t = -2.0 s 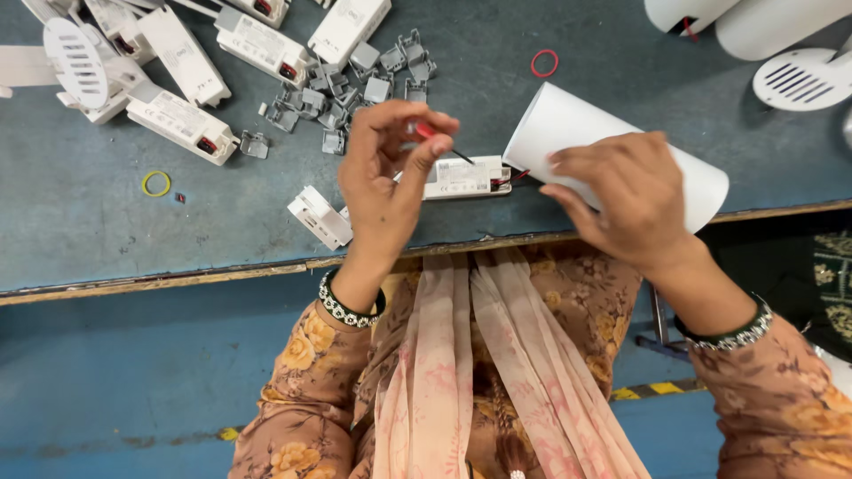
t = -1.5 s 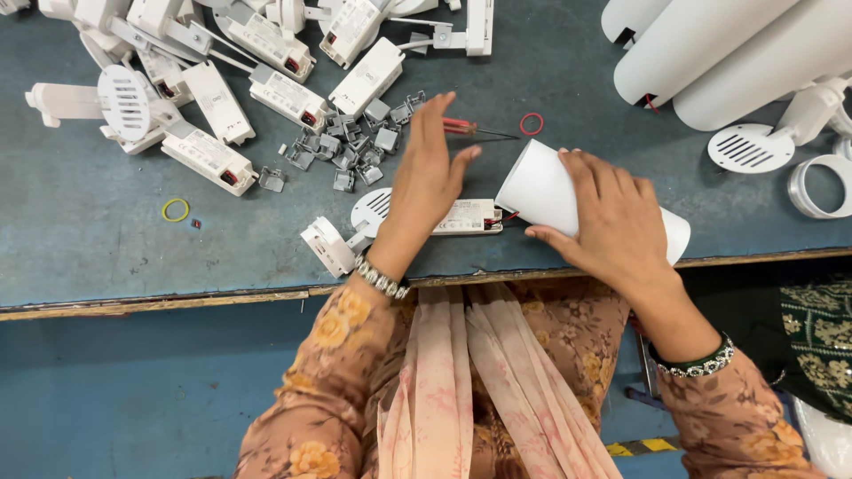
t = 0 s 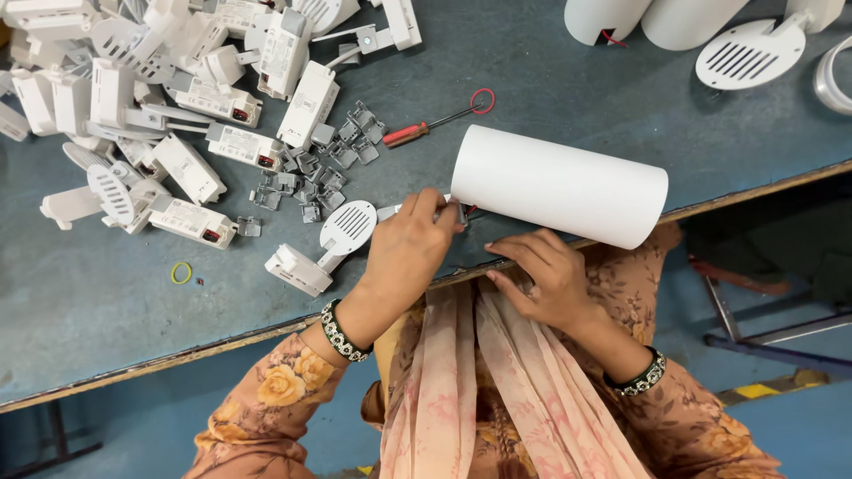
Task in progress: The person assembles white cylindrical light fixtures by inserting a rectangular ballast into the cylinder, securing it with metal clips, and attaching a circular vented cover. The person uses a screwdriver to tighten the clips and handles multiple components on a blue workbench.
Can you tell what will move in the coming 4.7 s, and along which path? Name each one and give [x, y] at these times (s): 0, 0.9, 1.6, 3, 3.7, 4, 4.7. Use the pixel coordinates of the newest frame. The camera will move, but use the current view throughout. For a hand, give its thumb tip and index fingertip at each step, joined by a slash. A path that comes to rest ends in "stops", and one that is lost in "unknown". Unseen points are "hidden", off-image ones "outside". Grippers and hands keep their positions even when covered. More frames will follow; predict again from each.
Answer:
white cylindrical light housing: [559, 186] [559, 186] [552, 182] [571, 175] [559, 165] stops
small grey clip: [459, 213] [465, 213] [467, 213] [477, 208] [467, 212] [455, 197] [455, 207]
left hand: [456, 228]/[449, 211] [444, 235]/[459, 214] [456, 232]/[462, 219] [447, 223]/[473, 201] [438, 223]/[456, 205] [451, 215]/[443, 178] [448, 228]/[443, 200]
right hand: [491, 271]/[492, 246] [490, 266]/[492, 245] [533, 226]/[556, 139] [534, 226]/[557, 144] [520, 230]/[524, 188] [472, 237]/[464, 203] [461, 229]/[458, 221]

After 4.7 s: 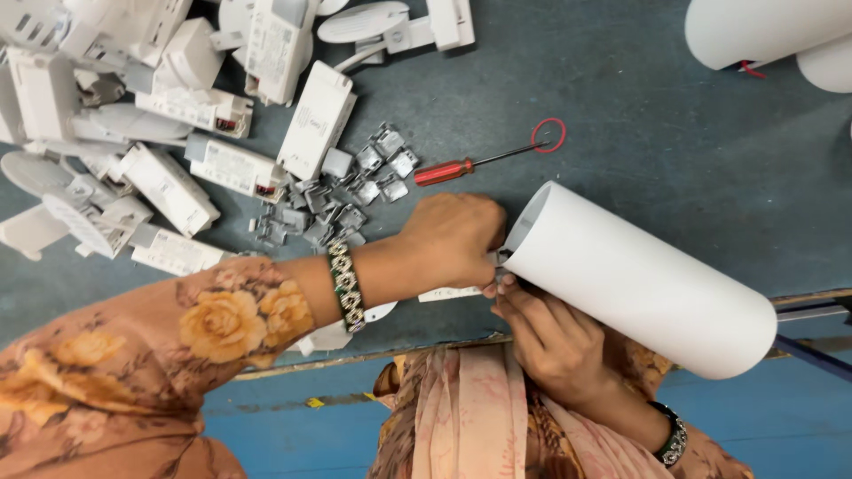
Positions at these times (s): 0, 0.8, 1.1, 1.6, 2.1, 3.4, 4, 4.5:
white cylindrical light housing: [639, 279] [639, 279] [639, 279] [639, 279] [639, 279] [623, 279] [562, 351] [557, 350]
white ballast with attached vented cover: [455, 282] [491, 283] [490, 293] [491, 286] [504, 287] [459, 294] [457, 301] [485, 368]
small grey clip: [501, 266] [512, 292] hidden hidden hidden hidden hidden hidden
left hand: [488, 288]/[483, 247] [500, 313]/[505, 274] [500, 325]/[488, 287] [509, 320]/[488, 281] [517, 323]/[502, 287] [444, 327]/[413, 269] [464, 310]/[400, 233] [510, 383]/[467, 355]
right hand: [507, 302]/[505, 293] [527, 279]/[502, 258] [536, 276]/[509, 260] [539, 272]/[520, 263] [562, 262]/[523, 245] [565, 287]/[698, 207] [534, 360]/[537, 255] [514, 348]/[525, 254]

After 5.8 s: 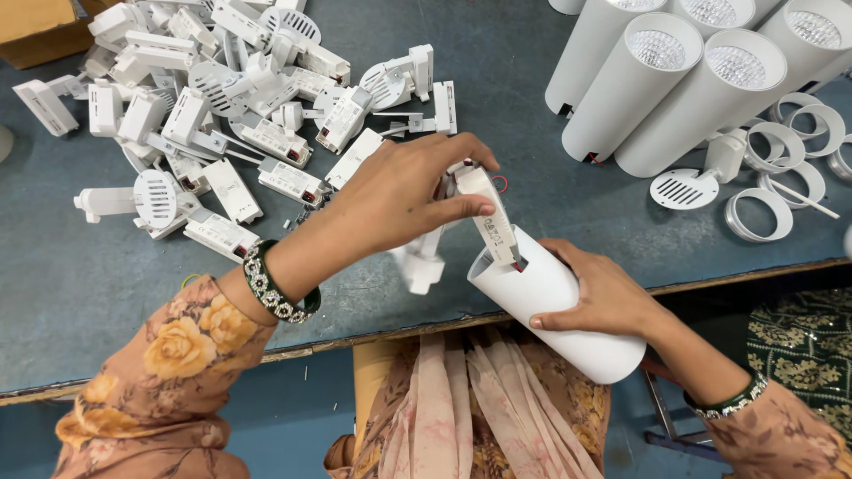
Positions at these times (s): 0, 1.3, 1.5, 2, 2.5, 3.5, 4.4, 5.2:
white cylindrical light housing: [556, 306] [554, 235] [559, 230] [609, 235] [597, 245] [546, 236] [586, 392] [566, 384]
white ballast with attached vented cover: [489, 217] [478, 242] [498, 269] [498, 309] [493, 339] [469, 292] [456, 296] [457, 294]
small grey clip: hidden hidden hidden [529, 295] [521, 294] [505, 291] [494, 301] [487, 310]
left hand: [486, 212]/[484, 171] [473, 279]/[462, 234] [474, 313]/[480, 297] [503, 365]/[470, 327] [502, 358]/[484, 320] [471, 322]/[469, 274] [450, 302]/[469, 286] [451, 305]/[465, 270]
right hand: [536, 326]/[535, 241] [540, 276]/[592, 195] [541, 270]/[598, 197] [576, 230]/[652, 236] [560, 256]/[632, 264] [532, 276]/[539, 189] [574, 390]/[502, 347] [549, 401]/[499, 318]

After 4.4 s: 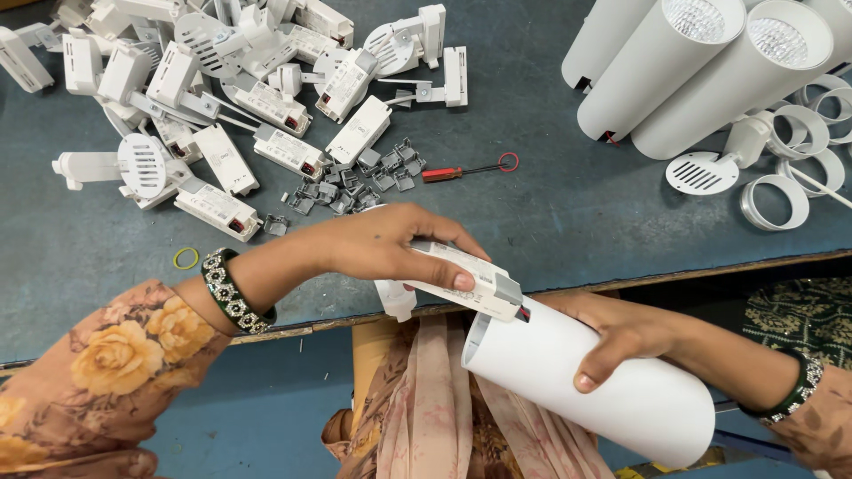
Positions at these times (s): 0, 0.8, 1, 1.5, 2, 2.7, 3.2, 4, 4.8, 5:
white cylindrical light housing: [588, 379] [567, 371] [572, 353] [548, 277] [556, 244] [595, 246] [565, 225] [534, 267] [508, 313] [492, 342]
white ballast with attached vented cover: [466, 281] [470, 280] [464, 285] [464, 282] [479, 307] [486, 318] [494, 312] [465, 282] [490, 259] [477, 269]
small grey clip: [507, 287] [502, 299] [500, 291] [500, 281] [515, 307] hidden hidden [500, 271] [491, 306] [489, 317]
left hand: [462, 288]/[479, 270] [466, 293]/[477, 253] [471, 287]/[461, 265] [464, 314]/[457, 252] [481, 338]/[473, 287] [480, 333]/[475, 306] [507, 342]/[484, 292] [478, 307]/[451, 265] [494, 286]/[489, 231] [470, 289]/[475, 240]
right hand: [587, 384]/[507, 332] [559, 392]/[504, 302] [541, 382]/[521, 276] [532, 320]/[561, 220] [524, 258]/[613, 223] [575, 233]/[664, 260] [503, 262]/[611, 205] [500, 287]/[574, 207] [482, 328]/[523, 239] [491, 369]/[491, 275]

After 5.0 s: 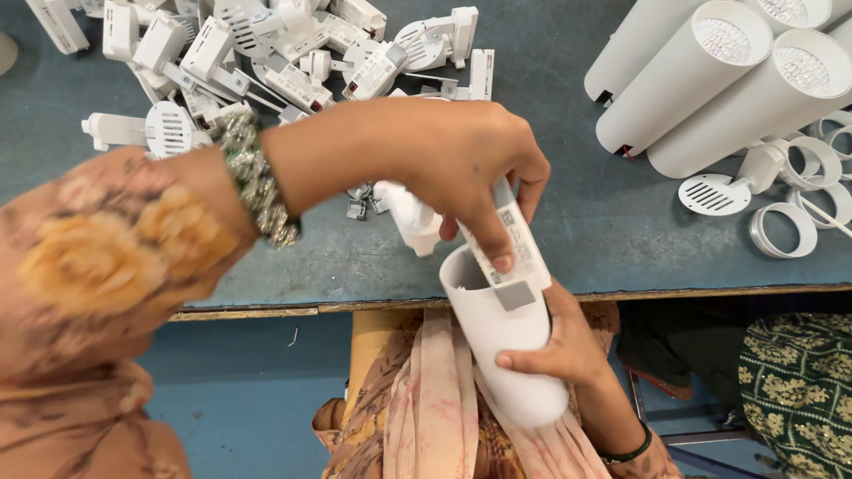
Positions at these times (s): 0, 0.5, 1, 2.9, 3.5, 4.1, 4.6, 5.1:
white cylindrical light housing: [505, 333] [507, 350] [574, 301] [650, 259] [658, 258] [669, 266] [671, 259] [697, 240]
white ballast with attached vented cover: [506, 249] [512, 235] [529, 214] hidden [537, 259] [566, 266] [613, 241] [639, 207]
small grey clip: [514, 295] [524, 279] [537, 262] hidden hidden hidden hidden hidden
left hand: [499, 265]/[504, 222] [511, 242]/[528, 204] [470, 243]/[474, 225] unknown
right hand: [503, 356]/[507, 268] [517, 360]/[497, 292] [546, 314]/[582, 229] [603, 274]/[701, 245] [620, 264]/[722, 245] [614, 263]/[734, 247] [624, 260]/[743, 240] [644, 258]/[738, 229]

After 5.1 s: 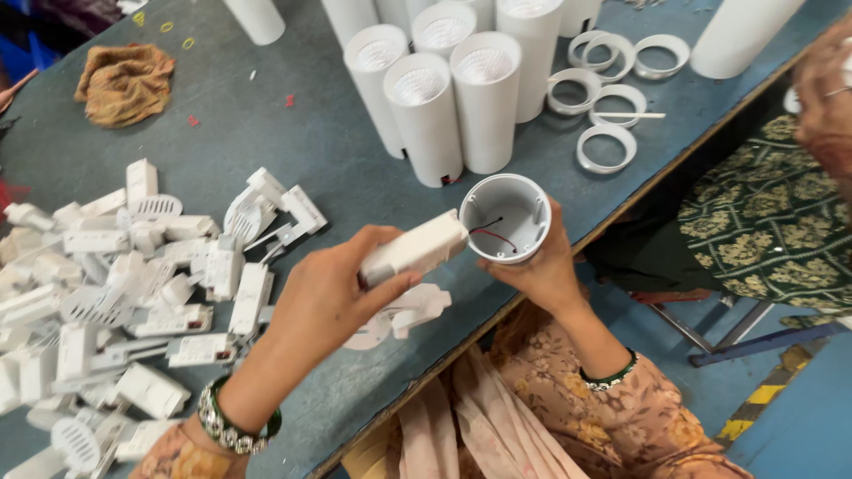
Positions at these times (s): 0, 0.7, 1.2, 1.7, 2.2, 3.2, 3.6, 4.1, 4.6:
white cylindrical light housing: [506, 221] [516, 217] [504, 245] [528, 254] [534, 331] [513, 370] [510, 329] [511, 318] [515, 321]
white ballast with attached vented cover: [414, 251] [439, 245] [419, 221] [414, 225] [417, 257] [433, 314] [449, 320] [418, 345] [427, 372]
left hand: [415, 278]/[396, 237] [404, 287]/[409, 240] [426, 234]/[380, 204] [407, 231]/[384, 203] [391, 270]/[388, 230] [414, 349]/[442, 316] [426, 367]/[439, 329] [383, 354]/[406, 320] [378, 392]/[413, 349]
right hand: [482, 261]/[526, 194] [495, 263]/[533, 192] [486, 279]/[505, 201] [520, 275]/[510, 199] [534, 277]/[472, 321] [524, 325]/[475, 306] [518, 342]/[499, 290] [511, 361]/[512, 264] [537, 382]/[501, 271]

